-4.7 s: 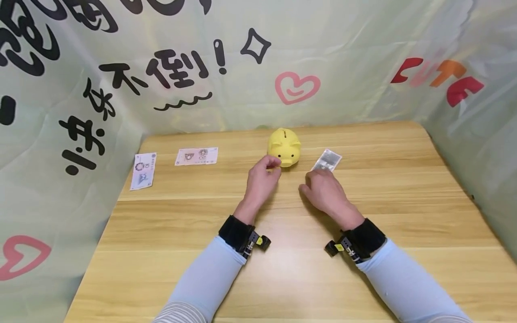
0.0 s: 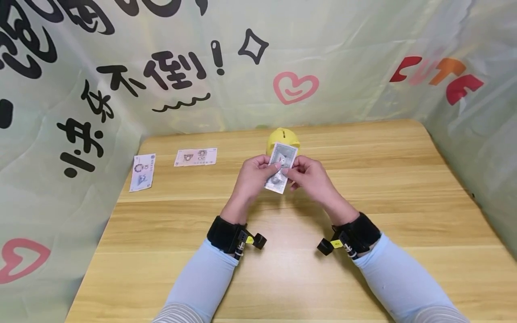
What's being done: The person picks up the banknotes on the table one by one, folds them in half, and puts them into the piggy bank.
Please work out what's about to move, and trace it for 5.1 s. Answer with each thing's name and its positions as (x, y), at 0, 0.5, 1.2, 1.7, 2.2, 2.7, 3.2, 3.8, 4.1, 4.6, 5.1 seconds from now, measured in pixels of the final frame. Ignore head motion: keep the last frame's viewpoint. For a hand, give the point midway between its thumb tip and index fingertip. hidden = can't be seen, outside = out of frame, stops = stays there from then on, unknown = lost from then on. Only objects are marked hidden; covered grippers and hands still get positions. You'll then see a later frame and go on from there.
gray-green banknote: (280, 168) (284, 164) (285, 167) (286, 174) (285, 173) (288, 180) (280, 169) (285, 163) (284, 164) stops
right hand: (291, 169) (298, 159) (298, 159) (298, 162) (298, 161) (294, 168) (287, 174) (293, 168) (294, 164) (295, 162) (296, 158)

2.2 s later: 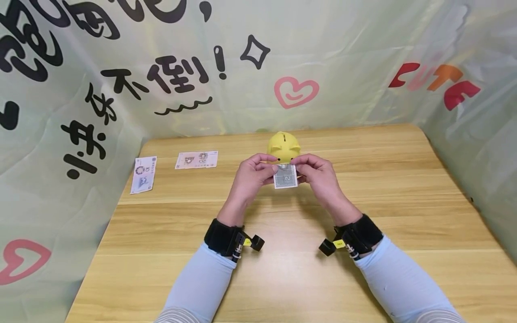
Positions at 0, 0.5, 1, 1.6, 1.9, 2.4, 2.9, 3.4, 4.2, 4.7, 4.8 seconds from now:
right hand: (298, 164) (294, 170) (288, 176) (293, 171) (295, 167) (295, 165) (297, 161) (292, 171) (294, 166) stops

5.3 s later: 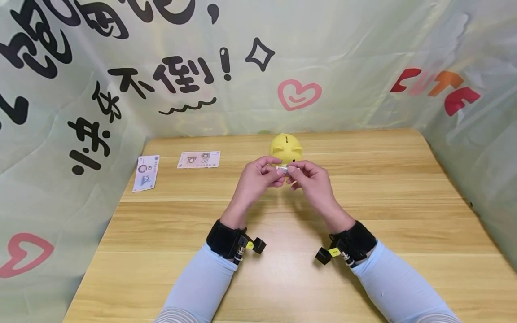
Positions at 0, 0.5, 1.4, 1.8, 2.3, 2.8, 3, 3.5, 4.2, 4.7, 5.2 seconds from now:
gray-green banknote: (284, 170) (287, 171) (298, 128) (289, 126) hidden hidden hidden hidden hidden hidden hidden
pink banknote: (199, 160) (199, 160) (199, 160) (199, 160) (199, 160) (199, 160) (199, 160) (199, 160) (197, 161) (208, 161) (252, 184)
left hand: (287, 167) (290, 171) (290, 145) (290, 146) (289, 146) (287, 146) (286, 146) (287, 147) (232, 160) (236, 174) (278, 193)
right hand: (294, 167) (296, 170) (301, 127) (292, 126) (290, 135) (291, 140) (291, 141) (291, 141) (313, 148) (316, 157) (314, 163)

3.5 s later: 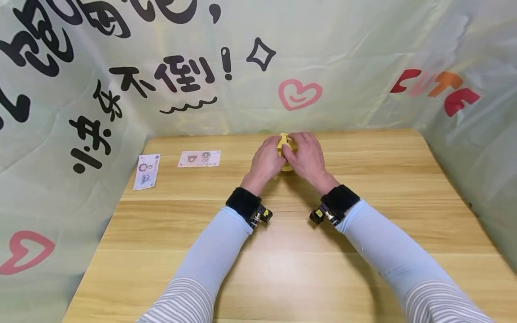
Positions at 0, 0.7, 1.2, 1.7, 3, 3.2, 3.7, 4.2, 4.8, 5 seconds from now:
pink banknote: (200, 159) (198, 160) (209, 161) (252, 183) (253, 176) (262, 162) (284, 171) (283, 167) (283, 165) (283, 163)
left hand: (287, 146) (232, 159) (236, 173) (278, 192) (259, 172) (267, 160) (284, 161) (271, 161) (265, 156) (268, 153)
right hand: (292, 140) (314, 148) (317, 157) (314, 163) (319, 155) (317, 149) (289, 170) (297, 171) (302, 168) (302, 166)

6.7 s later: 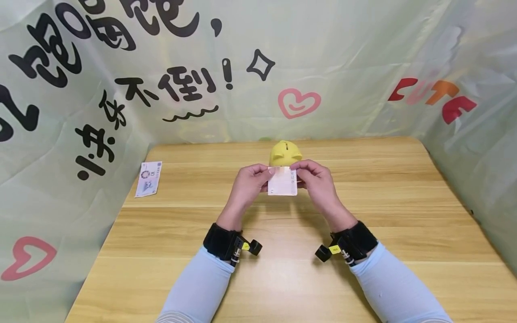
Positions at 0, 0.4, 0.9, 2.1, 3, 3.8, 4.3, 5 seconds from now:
right hand: (299, 169) (294, 174) (290, 177) (300, 168) (289, 177) (298, 169) (290, 172) (295, 172)

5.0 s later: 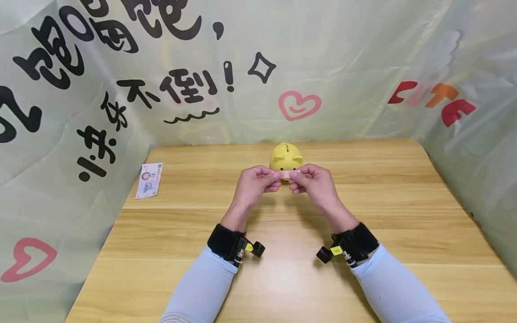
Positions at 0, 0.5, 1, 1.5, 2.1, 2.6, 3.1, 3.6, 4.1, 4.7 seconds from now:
pink banknote: (285, 175) (298, 153) (298, 139) (294, 134) hidden hidden hidden hidden hidden hidden
left hand: (283, 174) (282, 157) (292, 151) (294, 154) (292, 154) (292, 153) (290, 153) (292, 154) (240, 158) (188, 173)
right hand: (296, 174) (301, 153) (305, 132) (296, 131) (292, 144) (292, 146) (291, 151) (295, 148) (316, 155) (318, 167)

